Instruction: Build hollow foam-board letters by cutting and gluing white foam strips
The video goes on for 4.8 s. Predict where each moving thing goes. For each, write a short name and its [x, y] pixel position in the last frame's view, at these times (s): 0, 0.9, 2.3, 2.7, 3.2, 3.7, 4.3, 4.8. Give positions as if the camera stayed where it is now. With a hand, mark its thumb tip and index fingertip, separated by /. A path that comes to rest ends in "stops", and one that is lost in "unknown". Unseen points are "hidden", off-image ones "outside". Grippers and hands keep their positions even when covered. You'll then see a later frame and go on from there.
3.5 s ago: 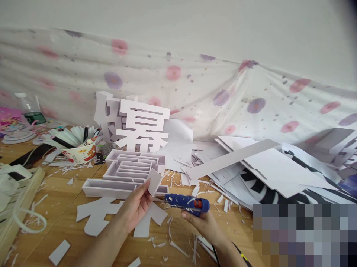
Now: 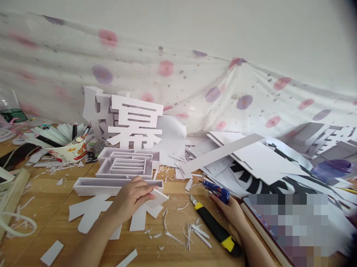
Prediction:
short white foam piece: [158, 197] [155, 206] [155, 203] [156, 199] stops
left hand: [154, 195]/[160, 188] [160, 192]/[163, 188] [149, 187]/[149, 187] stops
right hand: [212, 196]/[213, 197] [165, 207]/[166, 216] [166, 211]/[165, 208] [167, 205]/[163, 207] [167, 204]/[164, 207] [168, 206]/[166, 206] [170, 206]/[169, 209] [169, 206]/[165, 203]

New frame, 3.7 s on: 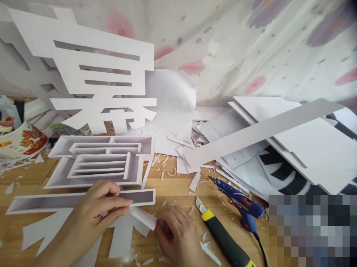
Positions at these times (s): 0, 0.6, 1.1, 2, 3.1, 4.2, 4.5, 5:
short white foam piece: [143, 219] [143, 219] [143, 218] [144, 217] [145, 211] [142, 211] stops
right hand: [162, 221]/[158, 224] [164, 219]/[163, 226] [163, 221]/[157, 219] [157, 225]/[154, 217] [153, 219]/[156, 228] [144, 219]/[147, 214] [144, 214]/[148, 219] [143, 216]/[147, 221]

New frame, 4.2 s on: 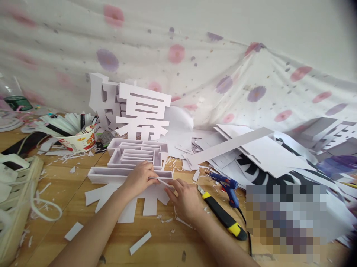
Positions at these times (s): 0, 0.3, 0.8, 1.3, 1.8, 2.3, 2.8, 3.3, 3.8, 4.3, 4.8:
short white foam piece: [164, 187] [163, 186] [163, 186] [164, 188] [164, 187] [164, 188] [162, 190] [163, 196] [162, 198] [162, 198] [164, 194]
left hand: [158, 180]/[158, 180] [156, 181]/[158, 180] [154, 182]/[159, 181] [151, 168]/[151, 169] [134, 157]/[133, 160] [136, 159]/[132, 162] [139, 161]/[136, 165] [138, 165]/[136, 169] [137, 168]/[138, 172] [138, 168]/[140, 173] unknown
right hand: [168, 188]/[169, 187] [167, 187]/[169, 191] [166, 187]/[168, 192] [169, 191]/[172, 185] [189, 198]/[187, 199] [177, 198]/[173, 195] [174, 196]/[171, 199] [179, 205]/[166, 194] [172, 208]/[164, 200] [172, 208]/[165, 204] [177, 204]/[173, 202]

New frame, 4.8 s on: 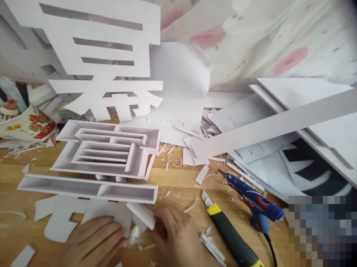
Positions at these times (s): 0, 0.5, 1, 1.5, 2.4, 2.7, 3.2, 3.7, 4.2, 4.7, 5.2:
short white foam piece: [141, 215] [141, 214] [140, 214] [140, 215] [141, 213] [139, 223] stops
right hand: [162, 224]/[155, 223] [159, 219]/[156, 230] [157, 219]/[153, 224] [152, 218]/[147, 216] [162, 222]/[155, 219] [166, 221]/[158, 217] [170, 220]/[162, 215] [169, 220]/[161, 215] [167, 220]/[161, 218] [160, 212]/[161, 215] [162, 210]/[161, 211]

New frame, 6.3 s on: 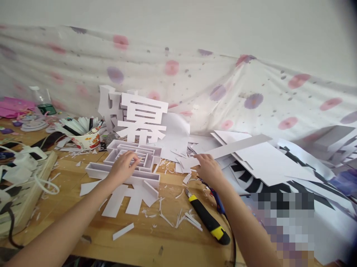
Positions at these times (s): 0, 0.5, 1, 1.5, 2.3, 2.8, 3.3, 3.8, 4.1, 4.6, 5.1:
long white foam strip: [229, 149] [227, 150] [226, 147] [224, 140] [187, 197] [181, 199] [178, 199] [186, 185] [189, 177] [205, 213] [205, 220]
left hand: [140, 158]/[137, 163] [129, 161]/[125, 170] [132, 178]/[136, 169] [135, 179]/[137, 170] [112, 186]/[115, 182] [101, 200]/[106, 193] [99, 193]/[101, 185] [101, 178]/[99, 170] [108, 176]/[106, 183] [113, 169]/[113, 174] [129, 170]/[131, 167]
right hand: [198, 166]/[194, 159] [213, 164]/[205, 155] [215, 155]/[205, 151] [212, 138]/[196, 127] [163, 198]/[147, 189] [151, 202]/[144, 198] [148, 200]/[140, 195] [160, 166]/[158, 162] [169, 157]/[167, 153] [173, 194]/[175, 196] [172, 199]/[172, 205]

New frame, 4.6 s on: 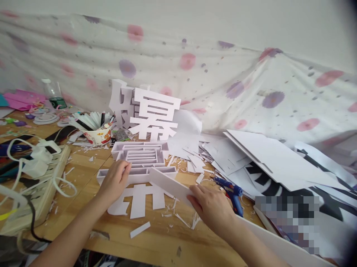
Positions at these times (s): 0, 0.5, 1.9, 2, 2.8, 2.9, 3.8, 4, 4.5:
long white foam strip: [229, 217] [228, 224] [230, 221] [231, 221] [224, 225] [224, 226] [222, 218] stops
left hand: [130, 166]/[129, 171] [145, 168]/[146, 165] [155, 173]/[155, 170] stops
right hand: [192, 194]/[194, 197] [190, 200]/[190, 205] [188, 200]/[189, 207] [188, 200]/[189, 205] [188, 201]/[189, 209] [188, 201]/[188, 208] [178, 196]/[180, 195] stops

